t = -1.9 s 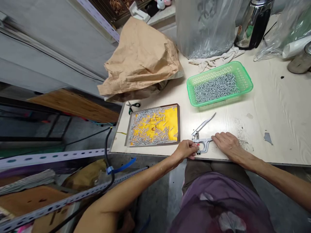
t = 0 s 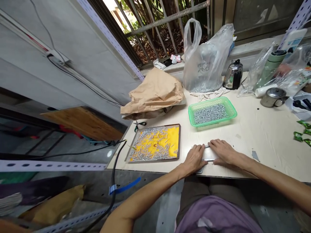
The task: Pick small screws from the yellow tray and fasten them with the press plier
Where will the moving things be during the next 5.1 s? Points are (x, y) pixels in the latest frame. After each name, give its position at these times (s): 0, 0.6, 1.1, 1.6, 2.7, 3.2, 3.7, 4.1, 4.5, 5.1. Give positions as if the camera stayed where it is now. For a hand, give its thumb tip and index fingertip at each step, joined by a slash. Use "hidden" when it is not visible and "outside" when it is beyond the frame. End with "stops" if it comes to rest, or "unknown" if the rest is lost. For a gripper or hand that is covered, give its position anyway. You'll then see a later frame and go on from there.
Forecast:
metal press plier: (208, 154) (206, 154) (206, 150) (198, 152) (199, 151) (200, 150) (199, 151) (200, 151) stops
small silver screw: hidden hidden hidden hidden (192, 155) (181, 122) hidden hidden hidden hidden
left hand: (206, 162)/(206, 147) (208, 157)/(207, 156) (208, 156)/(207, 149) (184, 147)/(186, 146) (189, 154)/(191, 156) (179, 124)/(181, 124) (171, 146)/(173, 148) (194, 158)/(193, 161) (194, 161)/(193, 164) (198, 165)/(193, 169)
right hand: (213, 162)/(207, 145) (212, 154)/(213, 156) (211, 151)/(209, 149) (210, 156)/(206, 153) (208, 153)/(207, 154) (209, 153)/(207, 153) (210, 154)/(207, 153) (211, 154)/(208, 155) stops

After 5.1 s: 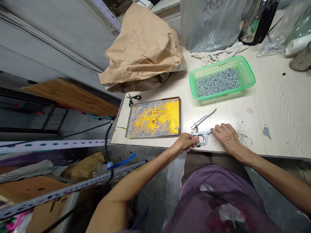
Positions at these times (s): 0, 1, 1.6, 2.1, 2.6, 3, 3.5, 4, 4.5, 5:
metal press plier: (203, 129) (203, 131) (205, 132) (206, 133) (207, 136) (213, 132) (213, 127) (207, 121) (203, 123) (204, 126)
left hand: (201, 140)/(196, 144) (201, 142)/(198, 144) (199, 143)/(199, 145) (200, 143)/(199, 146) (199, 138)/(198, 141) (210, 140)/(214, 124) (212, 130)/(211, 127) (213, 130)/(217, 122) (216, 136)/(220, 132) (213, 136)/(216, 131)
right hand: (216, 130)/(212, 132) (206, 118)/(204, 119) (207, 131)/(206, 115) (213, 139)/(210, 118) (214, 138)/(214, 127) (219, 141)/(216, 125) (216, 127)/(216, 127) (219, 127)/(217, 112) (201, 120)/(201, 122) (183, 113)/(182, 114)

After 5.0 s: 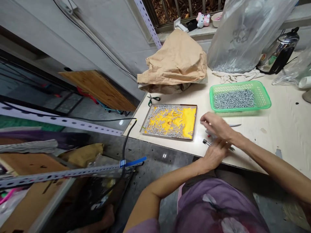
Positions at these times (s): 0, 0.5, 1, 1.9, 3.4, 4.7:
metal press plier: (217, 137) (216, 132) (217, 135) (218, 137) (224, 136) (219, 133)
small silver screw: hidden hidden (208, 139) (211, 146) hidden hidden
left hand: (224, 147)/(228, 143) (190, 131)/(191, 134) (206, 139)/(206, 140) (212, 146)/(209, 148) (225, 138)/(223, 134) (212, 148)/(215, 145)
right hand: (203, 120)/(201, 121) (221, 133)/(220, 134) (228, 140)/(224, 142) (224, 145)/(222, 130) (227, 137)/(227, 136) (207, 142)/(208, 143)

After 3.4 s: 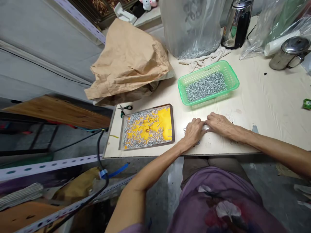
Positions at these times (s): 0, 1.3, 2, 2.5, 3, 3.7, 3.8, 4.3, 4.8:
metal press plier: (205, 127) (200, 124) (199, 131) (199, 128) (198, 129) (198, 131) (198, 132) (198, 135) (198, 136)
small silver screw: hidden hidden hidden (191, 136) (192, 138) (192, 141) (192, 141) (193, 145) (192, 145)
left hand: (206, 128)/(204, 125) (191, 144)/(194, 140) (170, 129)/(173, 129) (191, 136)/(191, 139) (193, 139)/(190, 143) (197, 142)/(190, 145) (197, 143)/(190, 146) (196, 146)/(191, 149) (195, 146)/(191, 150)
right hand: (207, 127)/(208, 125) (189, 138)/(191, 138) (200, 118)/(198, 117) (207, 133)/(206, 134) (208, 134)/(206, 136) (208, 135)/(205, 138) (208, 135)/(205, 138) (207, 140)/(200, 121) (207, 138)/(206, 127)

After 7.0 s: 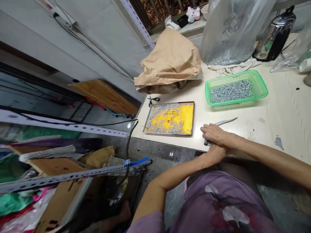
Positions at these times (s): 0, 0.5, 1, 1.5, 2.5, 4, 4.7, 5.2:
metal press plier: (217, 131) (216, 132) (216, 132) (218, 131) (217, 133) (227, 133) (227, 131) (218, 132)
left hand: (225, 146)/(232, 142) (197, 130)/(200, 129) (188, 128)/(188, 131) (211, 137)/(208, 139) (214, 143)/(210, 144) (231, 138)/(228, 132) (230, 136)/(232, 128) (236, 149)/(238, 141)
right hand: (207, 136)/(208, 140) (223, 92)/(218, 90) (220, 138)/(221, 136) (227, 135)/(226, 139) (225, 139)/(221, 119) (232, 134)/(232, 133) (231, 135)/(231, 126) (227, 118)/(225, 118)

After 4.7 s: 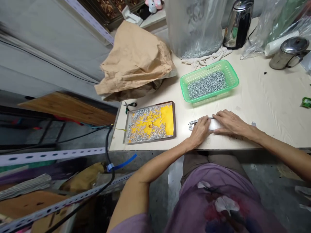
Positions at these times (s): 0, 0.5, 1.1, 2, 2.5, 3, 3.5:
metal press plier: (209, 124) (201, 127) (197, 125) (200, 128) (200, 128) (200, 130) (200, 131)
left hand: (212, 129)/(213, 121) (219, 140)/(220, 132) (163, 124)/(165, 125) (188, 135)/(188, 136) (193, 137)/(190, 140) (194, 140)/(191, 141) (196, 140)/(192, 142)
right hand: (212, 128)/(212, 119) (207, 112)/(205, 112) (191, 135)/(192, 139) (209, 134)/(209, 136) (211, 134)/(209, 136) (207, 137)/(205, 126) (207, 135)/(204, 119)

